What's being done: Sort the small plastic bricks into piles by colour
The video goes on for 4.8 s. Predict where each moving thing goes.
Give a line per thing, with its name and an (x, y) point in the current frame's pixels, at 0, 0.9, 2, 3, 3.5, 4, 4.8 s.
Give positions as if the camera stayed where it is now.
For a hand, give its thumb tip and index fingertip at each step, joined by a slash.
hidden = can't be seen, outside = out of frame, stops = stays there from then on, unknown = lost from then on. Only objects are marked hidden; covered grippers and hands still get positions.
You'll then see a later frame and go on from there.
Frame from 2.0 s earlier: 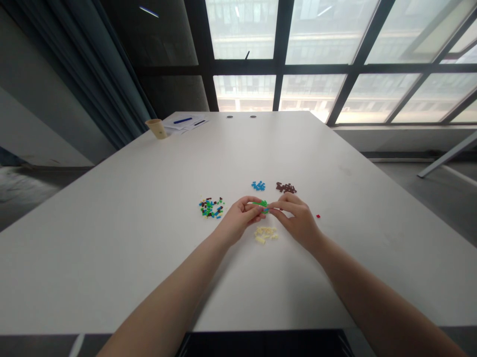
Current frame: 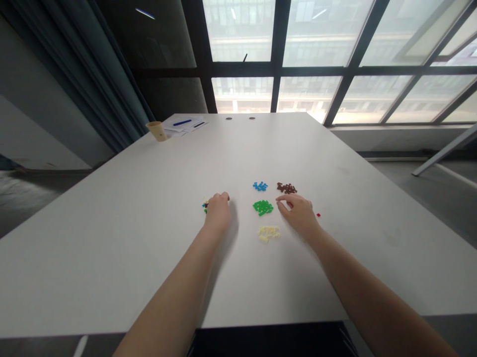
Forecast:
left hand: (223, 204)/(231, 202) (269, 208)/(263, 203) (254, 201)/(249, 199) (231, 204)/(227, 202) (230, 205)/(226, 203) (222, 206)/(228, 207) (225, 202)/(229, 201)
right hand: (280, 202)/(275, 202) (268, 209)/(264, 207) (277, 208)/(274, 207) (281, 212)/(273, 212) (284, 214)/(274, 216) (284, 213)/(274, 214) (283, 211)/(276, 213)

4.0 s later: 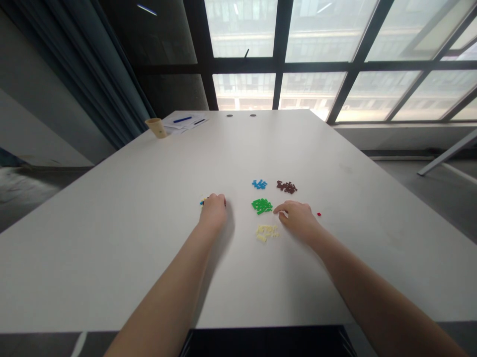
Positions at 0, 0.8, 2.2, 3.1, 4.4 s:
small brown brick: hidden hidden (270, 201) (296, 194) (297, 192)
left hand: (220, 205)/(226, 206) (223, 201)/(227, 199) (265, 206)/(263, 204) (226, 206)/(227, 203) (259, 207)/(256, 200)
right hand: (284, 213)/(274, 214) (283, 210)/(276, 212) (273, 202)/(271, 201) (303, 197)/(297, 196) (274, 206)/(264, 206)

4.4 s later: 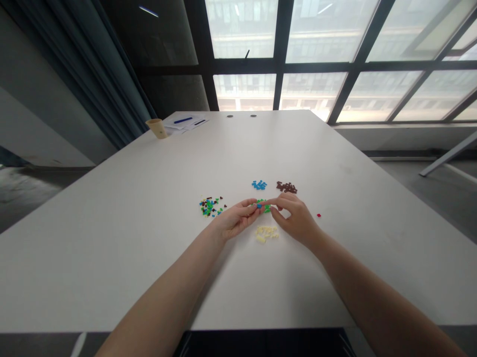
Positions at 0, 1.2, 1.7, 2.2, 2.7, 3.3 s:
small blue brick: (259, 206) (268, 209) (265, 211) (266, 207) (270, 181) (267, 183)
left hand: (258, 208)/(256, 201) (246, 195)/(254, 198) (264, 209)/(269, 209) (257, 204)/(262, 206) (215, 202)/(218, 201) (217, 206)/(223, 204)
right hand: (273, 207)/(263, 207) (270, 209)/(265, 207) (269, 211)/(263, 209) (271, 206)/(268, 205) (272, 180)/(270, 180) (275, 183)/(269, 184)

